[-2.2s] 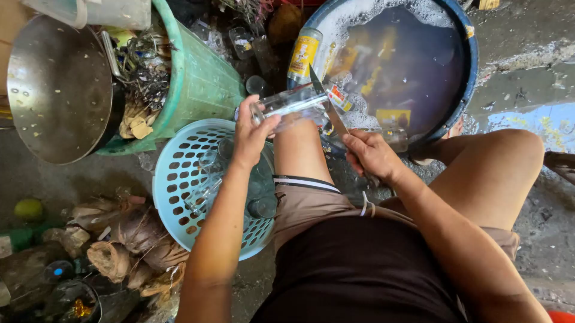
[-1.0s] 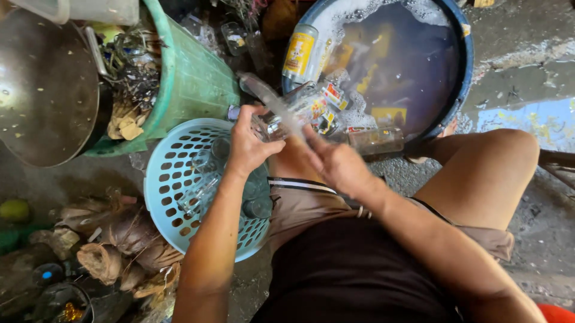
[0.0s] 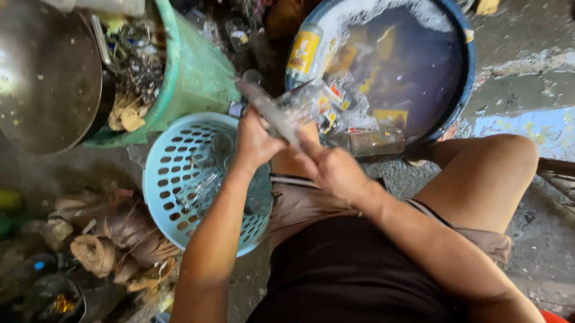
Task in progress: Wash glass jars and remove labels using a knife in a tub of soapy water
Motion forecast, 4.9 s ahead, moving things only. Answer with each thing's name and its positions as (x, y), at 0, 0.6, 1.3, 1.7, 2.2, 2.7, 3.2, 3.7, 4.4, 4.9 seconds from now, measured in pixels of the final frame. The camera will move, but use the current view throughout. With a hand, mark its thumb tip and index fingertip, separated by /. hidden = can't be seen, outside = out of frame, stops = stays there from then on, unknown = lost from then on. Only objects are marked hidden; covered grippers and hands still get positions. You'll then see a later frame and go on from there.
kitchen knife: (287, 132) (307, 114) (291, 126) (336, 107) (286, 133) (299, 109) (344, 113) (287, 137) (301, 120) (332, 114)
left hand: (289, 139)/(270, 105) (290, 135)/(268, 105) (292, 139)/(274, 103) (294, 138)/(270, 99) (292, 135)/(270, 101) (292, 134)/(269, 105) (290, 136)/(268, 109) (288, 128)/(265, 102) (293, 135)/(273, 100) (288, 126)/(269, 109)
right hand: (300, 161)/(298, 138) (320, 144)/(321, 140) (304, 157)/(302, 135) (334, 125)/(332, 119) (298, 160)/(293, 134) (313, 141)/(311, 123) (343, 120)/(341, 111) (299, 166)/(299, 152) (314, 153)/(307, 136) (327, 138)/(330, 121)

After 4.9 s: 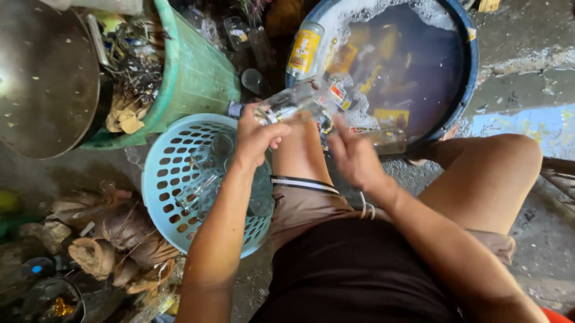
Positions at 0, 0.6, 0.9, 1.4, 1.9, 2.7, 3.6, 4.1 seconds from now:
clear glass jar: (290, 102) (293, 96) (342, 71) (360, 58) (355, 64) (293, 113) (300, 117) (302, 118)
kitchen knife: (333, 115) (300, 129) (416, 97) (405, 94) (399, 98) (333, 100) (331, 103) (333, 107)
left hand: (289, 127)/(270, 109) (291, 121)/(278, 105) (338, 91)/(325, 62) (358, 74)/(351, 46) (350, 81)/(342, 50) (297, 138)/(272, 108) (297, 145)/(278, 108) (297, 144)/(282, 109)
right hand: (329, 139)/(332, 121) (316, 158)/(312, 138) (413, 102)/(403, 107) (402, 103)/(399, 110) (397, 107)/(391, 121) (336, 131)/(336, 113) (335, 128)/(335, 108) (333, 135)/(333, 114)

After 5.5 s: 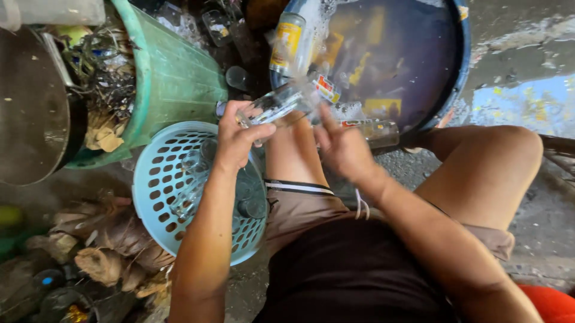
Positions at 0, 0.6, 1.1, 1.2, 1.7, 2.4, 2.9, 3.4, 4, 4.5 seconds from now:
clear glass jar: (278, 106) (298, 93) (343, 48) (343, 48) (346, 47) (294, 101) (287, 107) (297, 109) (291, 106) (288, 104)
kitchen knife: (317, 106) (301, 104) (395, 95) (377, 89) (379, 87) (310, 120) (297, 110) (326, 99) (301, 116) (320, 101)
left hand: (276, 126)/(254, 106) (288, 112)/(268, 92) (343, 66)/(333, 38) (340, 63)/(335, 36) (345, 64)/(338, 37) (288, 128)/(270, 94) (280, 136)/(265, 100) (286, 136)/(273, 101) (282, 135)/(265, 98) (284, 131)/(262, 98)
right hand: (317, 132)/(319, 109) (314, 135)/(311, 107) (382, 108)/(385, 111) (373, 105)/(377, 108) (375, 102)/(382, 109) (323, 153)/(320, 131) (308, 142)/(306, 121) (326, 122)/(324, 103) (312, 146)/(311, 123) (321, 127)/(321, 106)

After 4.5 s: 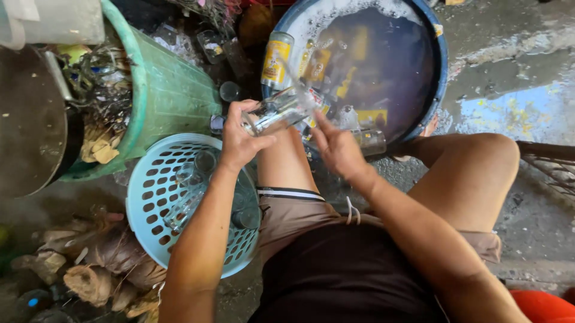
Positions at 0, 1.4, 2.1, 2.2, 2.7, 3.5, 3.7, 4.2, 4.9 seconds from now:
clear glass jar: (279, 111) (277, 107) (327, 59) (326, 59) (314, 72) (281, 112) (272, 111) (270, 111) (262, 124)
kitchen knife: (309, 107) (318, 105) (366, 108) (357, 98) (351, 96) (313, 123) (304, 121) (290, 128) (281, 130)
left hand: (276, 136)/(254, 105) (276, 123)/(255, 108) (331, 73)/(319, 50) (330, 73)/(319, 50) (311, 88)/(289, 63) (274, 131)/(251, 108) (266, 127)/(248, 111) (260, 125)/(246, 111) (263, 150)/(234, 116)
right hand: (311, 132)/(311, 112) (318, 129)/(318, 107) (362, 117)/(365, 124) (356, 113)/(362, 116) (350, 109)/(349, 99) (309, 155)/(306, 132) (306, 144)/(307, 119) (303, 152)/(300, 128) (292, 157)/(287, 136)

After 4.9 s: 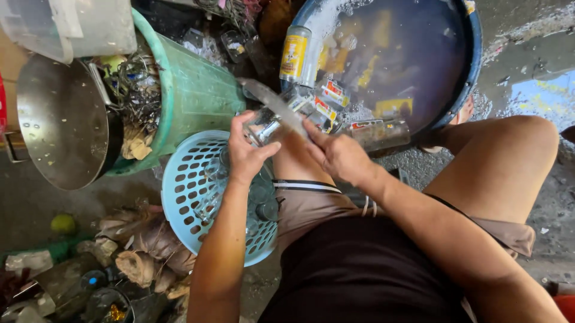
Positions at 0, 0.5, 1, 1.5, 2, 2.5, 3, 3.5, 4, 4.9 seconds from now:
clear glass jar: (277, 118) (274, 120) (277, 121) (281, 119) (291, 117) (304, 86) (344, 52) (327, 83) (290, 116) (300, 115)
kitchen knife: (295, 123) (301, 112) (305, 107) (304, 115) (320, 97) (376, 90) (376, 87) (362, 90) (329, 114) (332, 109)
left hand: (279, 142)/(250, 111) (278, 146)/(251, 116) (280, 147)/(256, 115) (281, 146)/(259, 114) (286, 143)/(270, 112) (299, 107)/(280, 75) (345, 67)/(337, 40) (324, 100)/(309, 68) (289, 142)/(267, 110) (292, 142)/(277, 110)
right hand: (305, 148)/(302, 128) (316, 138)/(311, 117) (318, 136)/(316, 117) (319, 140)/(313, 122) (331, 124)/(324, 103) (374, 99)/(373, 116) (372, 105)/(376, 107) (361, 105)/(360, 86) (327, 139)/(328, 115) (333, 137)/(331, 113)

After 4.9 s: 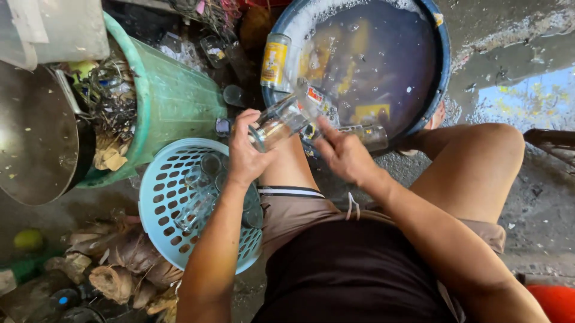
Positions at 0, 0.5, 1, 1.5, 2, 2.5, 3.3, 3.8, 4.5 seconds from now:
clear glass jar: (282, 121) (275, 117) (275, 116) (273, 118) (279, 120) (268, 118) (164, 192) (176, 195) (180, 180)
kitchen knife: (314, 115) (287, 130) (275, 138) (275, 147) (285, 145) (289, 138) (365, 127) (380, 136) (369, 138)
left hand: (275, 147)/(259, 116) (275, 143)/(252, 113) (278, 146)/(252, 120) (273, 140)/(249, 118) (279, 141)/(256, 120) (267, 144)/(241, 116) (157, 205)/(145, 207) (176, 197)/(158, 201) (183, 173)/(156, 174)
right hand: (315, 142)/(313, 119) (302, 160)/(298, 137) (293, 166)/(285, 142) (293, 178)/(289, 162) (299, 161)/(297, 165) (300, 165)/(293, 150) (359, 135)/(351, 118) (378, 146)/(382, 151) (369, 151)/(371, 159)

